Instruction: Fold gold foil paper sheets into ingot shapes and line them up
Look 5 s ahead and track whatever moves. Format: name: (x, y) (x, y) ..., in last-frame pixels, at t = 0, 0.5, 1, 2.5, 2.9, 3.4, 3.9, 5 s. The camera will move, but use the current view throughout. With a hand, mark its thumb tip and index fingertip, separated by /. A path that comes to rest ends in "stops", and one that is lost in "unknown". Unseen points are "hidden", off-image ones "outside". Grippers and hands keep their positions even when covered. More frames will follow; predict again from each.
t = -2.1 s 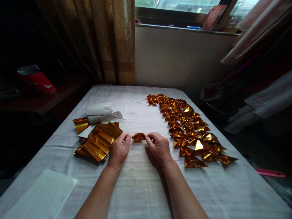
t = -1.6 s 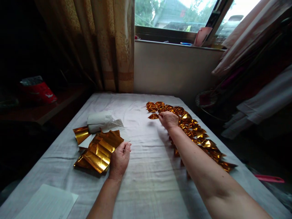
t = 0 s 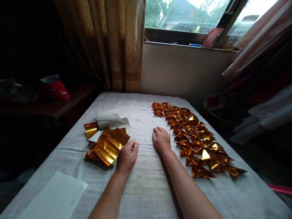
white-backed gold foil sheet: (110, 146) (110, 144) (112, 143) (141, 141) (150, 142) (149, 145) (152, 154) (148, 153)
left hand: (137, 143)/(138, 147) (130, 144)/(122, 132) (126, 146)/(121, 137) (134, 141)/(139, 133) (151, 155)/(152, 143) (148, 153)/(153, 149) (145, 152)/(145, 145) (153, 174)/(151, 158)
right hand: (154, 133)/(153, 130) (153, 140)/(151, 136) (154, 149)/(151, 144) (156, 151)/(151, 149) (161, 145)/(166, 137) (169, 147)/(165, 138) (161, 152)/(160, 144) (161, 152)/(158, 145)

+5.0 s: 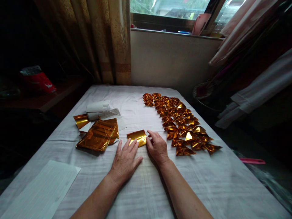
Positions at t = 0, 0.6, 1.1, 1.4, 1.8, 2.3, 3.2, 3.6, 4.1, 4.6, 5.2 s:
white-backed gold foil sheet: (136, 139) (134, 144) (135, 145) (135, 147) (136, 149) (137, 151) (138, 147) (138, 147) (136, 147) stops
left hand: (141, 156)/(140, 143) (130, 139)/(129, 134) (129, 142)/(129, 142) (130, 144)/(129, 142) (130, 145)/(131, 146) (133, 144)/(133, 141) (134, 141)/(134, 143) (134, 141)/(134, 142) (132, 142)/(132, 137) (131, 141)/(131, 136) (129, 141)/(130, 135)
right hand: (148, 137)/(146, 131) (144, 142)/(141, 138) (144, 142)/(141, 137) (141, 144)/(141, 137) (143, 144)/(141, 139) (142, 143)/(144, 144) (144, 140)/(143, 141) (144, 140)/(143, 142) (143, 138)/(143, 142) stops

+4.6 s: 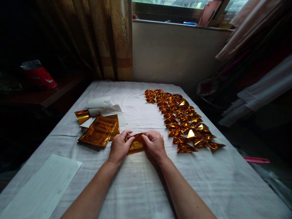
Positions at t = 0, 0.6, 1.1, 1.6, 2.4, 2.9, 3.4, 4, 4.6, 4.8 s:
left hand: (132, 138)/(132, 133) (130, 137)/(131, 131) (139, 151)/(140, 141) (133, 142)/(138, 144) (134, 142)/(138, 142) (133, 142)/(137, 141) (131, 150)/(137, 143) (131, 151)/(138, 142) (137, 150)/(139, 140) (136, 150)/(138, 139)
right hand: (143, 135)/(144, 140) (143, 135)/(144, 140) (143, 135)/(143, 139) (142, 138)/(141, 137) (133, 156)/(128, 152) (133, 160)/(127, 154) (136, 159)/(132, 154) (148, 156)/(146, 149) (150, 156)/(148, 147) (150, 156)/(149, 147)

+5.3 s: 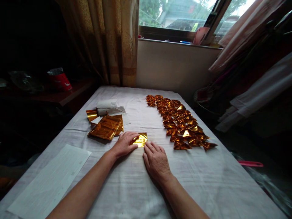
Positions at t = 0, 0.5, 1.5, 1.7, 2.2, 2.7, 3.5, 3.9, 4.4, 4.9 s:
left hand: (137, 145)/(140, 137) (131, 146)/(136, 137) (138, 148)/(137, 145) (138, 146)/(137, 145) (137, 144)/(136, 144) (132, 139)/(131, 141) (132, 140)/(130, 143) (132, 140)/(131, 140) (144, 151)/(145, 141) (139, 153)/(139, 141)
right hand: (145, 153)/(143, 145) (147, 152)/(145, 145) (147, 151)/(145, 147) (146, 149)/(144, 145) (146, 143)/(144, 142) (147, 139)/(146, 141) (146, 139)/(148, 142) stops

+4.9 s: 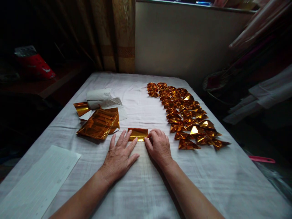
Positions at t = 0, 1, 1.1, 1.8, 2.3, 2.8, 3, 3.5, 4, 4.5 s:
left hand: (137, 153)/(137, 139) (132, 152)/(132, 138) (132, 152)/(132, 138) (133, 153)/(132, 138) (129, 145)/(131, 139) (129, 143)/(131, 138) stops
right hand: (147, 137)/(148, 138) (139, 151)/(140, 137) (141, 150)/(142, 136) (136, 153)/(136, 139) (145, 145)/(142, 138) (145, 142)/(143, 136) (146, 140)/(146, 131) (145, 141)/(147, 130) (147, 140)/(146, 133) (147, 141)/(145, 133)

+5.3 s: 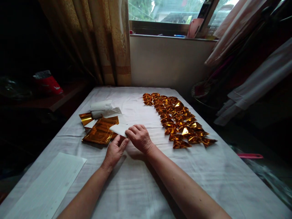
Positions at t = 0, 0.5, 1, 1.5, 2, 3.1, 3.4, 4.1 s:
white-backed gold foil sheet: (121, 130) (117, 124) (126, 134) (137, 143) stops
left hand: (128, 139)/(127, 135) (118, 134)/(115, 133) (120, 137)/(120, 135) (129, 148)/(135, 145) (132, 151)/(133, 151) (131, 146)/(131, 141) (131, 146)/(131, 141) (127, 146)/(132, 141)
right hand: (126, 134)/(126, 135) (118, 142)/(114, 139) (134, 134)/(132, 123) (144, 148)/(139, 140) (145, 151)/(142, 147) (143, 148)/(139, 141) (137, 159)/(132, 147) (145, 161)/(143, 148)

